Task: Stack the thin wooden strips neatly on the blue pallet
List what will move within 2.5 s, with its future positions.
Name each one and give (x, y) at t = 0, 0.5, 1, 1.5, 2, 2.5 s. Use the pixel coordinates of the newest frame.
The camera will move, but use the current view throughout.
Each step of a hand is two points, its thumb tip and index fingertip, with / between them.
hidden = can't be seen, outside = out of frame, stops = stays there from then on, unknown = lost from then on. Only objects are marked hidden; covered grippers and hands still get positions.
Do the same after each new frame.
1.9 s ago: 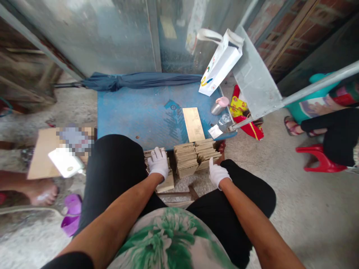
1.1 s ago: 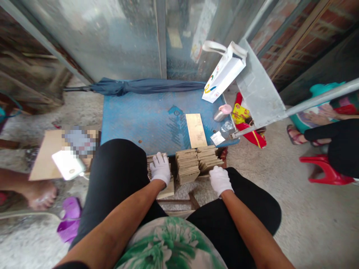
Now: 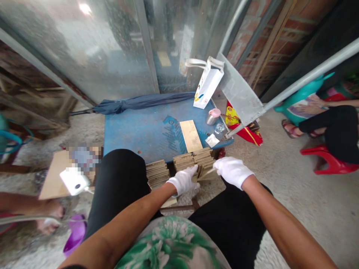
thin pale wooden strip: (206, 173) (195, 167) (183, 137) (184, 138) (188, 136) (191, 134)
left hand: (198, 186)/(196, 165) (199, 170)/(197, 166) (186, 135)/(185, 135) (187, 132)/(188, 136) (187, 151)/(184, 151) (185, 169)/(190, 166)
right hand: (218, 171)/(218, 172) (205, 139)/(205, 134) (180, 147)/(197, 131) (179, 147)/(190, 132) unknown

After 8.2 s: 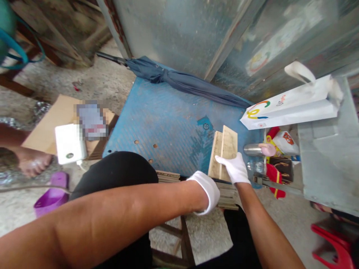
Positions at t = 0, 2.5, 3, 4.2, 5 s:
thin pale wooden strip: hidden hidden hidden (289, 233) (245, 162)
right hand: (216, 157)/(230, 154) (212, 204)/(241, 201) (215, 204)/(237, 199) (283, 225)/(323, 225) unknown

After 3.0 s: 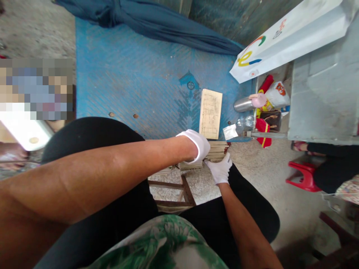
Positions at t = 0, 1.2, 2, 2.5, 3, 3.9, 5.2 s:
thin pale wooden strip: hidden (265, 164) (224, 103) (211, 109) (208, 110) stops
left hand: (192, 159)/(197, 155) (235, 172)/(226, 171) (223, 137)/(210, 136) (199, 164)/(204, 155) (194, 165)/(201, 158) (193, 170)/(201, 162) (194, 159)/(200, 156)
right hand: (207, 160)/(227, 153) (263, 162)/(298, 156) unknown

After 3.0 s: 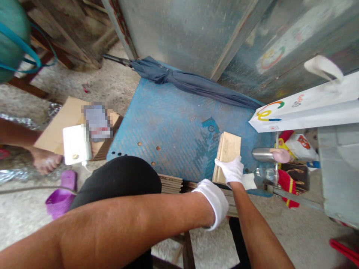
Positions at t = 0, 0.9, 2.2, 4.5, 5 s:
thin pale wooden strip: hidden hidden hidden (288, 206) (264, 171)
left hand: (210, 224)/(218, 214) (208, 228)/(217, 219) (210, 214)/(216, 210) (268, 220)/(254, 214) (270, 188)/(250, 183)
right hand: (216, 160)/(237, 158) (216, 150)/(245, 148) (232, 210)/(263, 211) unknown

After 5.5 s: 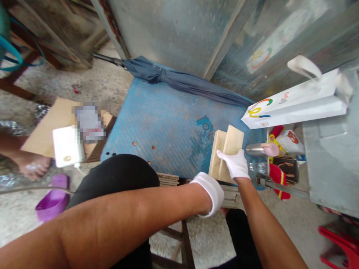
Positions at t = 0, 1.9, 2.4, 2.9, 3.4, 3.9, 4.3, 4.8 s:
thin pale wooden strip: hidden hidden hidden (232, 209) (284, 251) (271, 195) (256, 169) (232, 152)
right hand: (218, 153)/(235, 151) (215, 205)/(240, 200) (214, 203)/(240, 198) (222, 204)/(245, 201) (268, 249)/(327, 252) (239, 211)/(267, 198) unknown

